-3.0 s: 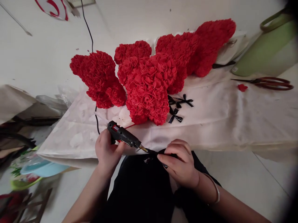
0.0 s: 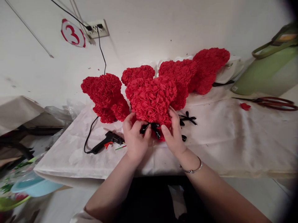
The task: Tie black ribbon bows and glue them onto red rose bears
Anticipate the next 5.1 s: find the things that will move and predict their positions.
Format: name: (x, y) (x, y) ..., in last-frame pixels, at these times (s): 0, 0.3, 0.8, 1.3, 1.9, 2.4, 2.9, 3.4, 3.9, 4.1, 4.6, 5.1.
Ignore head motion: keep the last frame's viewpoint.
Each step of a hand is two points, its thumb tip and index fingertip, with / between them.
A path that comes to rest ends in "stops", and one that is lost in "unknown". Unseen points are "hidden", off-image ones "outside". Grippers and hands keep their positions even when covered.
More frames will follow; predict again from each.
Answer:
red rose bear: (151, 102) (150, 103) (151, 105) (151, 105) (152, 106) (152, 105) (151, 107) (152, 107) (148, 106) (149, 107) stops
left hand: (148, 126)/(145, 124) (147, 125)/(130, 110) (148, 127)/(128, 107) (150, 126)/(131, 111) (146, 130)/(133, 114) (143, 132)/(134, 115) (130, 130)/(130, 116) (154, 133)/(134, 114) (147, 127)/(129, 112) (148, 128)/(128, 113) (132, 129)/(128, 115) (135, 130)/(129, 115)
right hand: (162, 125)/(168, 109) (161, 127)/(168, 111) (153, 133)/(172, 112) (157, 127)/(168, 113) (155, 130)/(168, 114) (158, 127)/(169, 113) (175, 128)/(177, 112) (171, 129)/(173, 112) (165, 130)/(169, 112) (167, 129)/(172, 111) (173, 124)/(171, 111) (171, 125)/(171, 110)

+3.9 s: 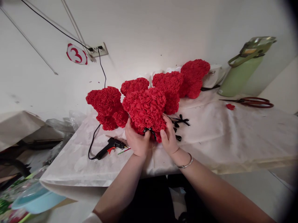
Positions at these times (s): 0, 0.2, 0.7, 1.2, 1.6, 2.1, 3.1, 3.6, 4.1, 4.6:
red rose bear: (145, 111) (146, 112) (146, 113) (148, 113) (147, 114) (146, 114) (147, 114) (150, 115) (152, 116) (174, 109)
black ribbon bow: (149, 131) (150, 131) (150, 132) (152, 133) (151, 131) (151, 131) (151, 131) (152, 132) (156, 130) (180, 124)
left hand: (146, 130)/(129, 118) (146, 131)/(129, 119) (133, 132)/(129, 121) (136, 133)/(130, 121) (130, 130)/(130, 120) (129, 129)/(130, 120) (128, 128)/(122, 118) (145, 107)/(144, 87) (146, 96)/(143, 87) unknown
right hand: (161, 131)/(164, 116) (162, 130)/(166, 115) (168, 125)/(166, 115) (167, 126)/(166, 114) (169, 123)/(163, 115) (193, 122)/(184, 117) (177, 137)/(175, 137) (177, 137)/(174, 137) (176, 137)/(174, 137) (174, 138)/(170, 137)

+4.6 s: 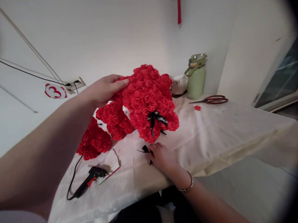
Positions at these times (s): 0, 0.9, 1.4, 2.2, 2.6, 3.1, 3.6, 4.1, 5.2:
black hot glue gun: (95, 172) (95, 172) (95, 172) (95, 172) (95, 172) (95, 172) (95, 172) (95, 172) (90, 181)
red rose bear: (143, 127) (176, 108) stops
red rose bear: (139, 108) (139, 108) (143, 112) (136, 115) (122, 125) (122, 144) (120, 150) (116, 148) (116, 148)
black ribbon bow: (150, 140) (183, 122) stops
black ribbon bow: (147, 152) (147, 153) (146, 153) (143, 155) (144, 156) (146, 152) (144, 148) (142, 157) (123, 211)
right hand: (152, 153)/(149, 153) (151, 155)/(146, 154) (151, 155)/(146, 154) (151, 154)/(146, 155) (152, 155)/(147, 154) (156, 150)/(151, 149) (157, 146)/(155, 143) (162, 154)/(162, 154) (132, 210)/(127, 222)

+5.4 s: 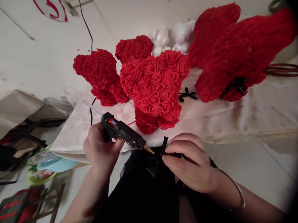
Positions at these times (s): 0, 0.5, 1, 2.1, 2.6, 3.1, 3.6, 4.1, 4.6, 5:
black hot glue gun: (122, 131) (129, 135) (113, 117) stops
red rose bear: (155, 89) (155, 89) (155, 89) (155, 89) (158, 82) (154, 84) (154, 83) (152, 84) stops
black ribbon bow: (161, 155) (162, 156) (159, 157) (163, 144) (163, 113) (159, 115) (158, 115) (157, 115) (154, 115) (153, 116)
left hand: (118, 133)/(107, 127) (123, 133)/(115, 131) (115, 123)/(104, 119) (157, 144)/(159, 142) (155, 117)/(155, 113) (154, 112)/(131, 98) (155, 114)/(132, 94) (153, 115)/(132, 95) (153, 117)/(132, 96) (151, 114)/(131, 97)
right hand: (170, 155)/(165, 162) (171, 155)/(166, 162) (169, 156)/(166, 163) (170, 144)/(167, 139) (175, 112)/(176, 95) (171, 114)/(175, 98) (157, 116)/(177, 94) (160, 116)/(173, 95) (158, 118)/(175, 96) (160, 113)/(174, 96)

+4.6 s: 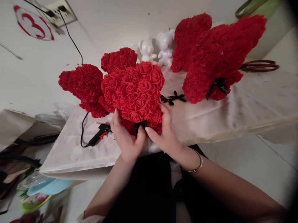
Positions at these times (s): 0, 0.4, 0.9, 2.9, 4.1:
right hand: (146, 127)/(160, 104) (149, 121)/(159, 104) (144, 124)/(159, 104) (146, 127)/(162, 103) (150, 124)/(162, 102)

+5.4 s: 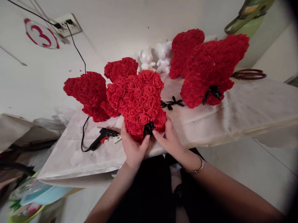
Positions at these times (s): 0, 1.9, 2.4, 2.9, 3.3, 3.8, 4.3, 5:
red rose bear: (137, 104) (152, 72) (161, 76) (165, 74) stops
black ribbon bow: (149, 129) (156, 95) (166, 92) (168, 91) stops
black ribbon bow: (165, 105) hidden (157, 120) (153, 121) stops
left hand: (148, 136)/(124, 121) (151, 96)/(139, 91) (158, 96)/(150, 91) (139, 87)/(130, 77) (128, 74)/(113, 59) (166, 99)/(166, 92) (162, 93)/(164, 90) (145, 77)/(138, 60)
right hand: (154, 130)/(162, 113) (159, 112)/(156, 111) (160, 118)/(154, 117) (156, 125)/(154, 123) (156, 128)/(153, 126) stops

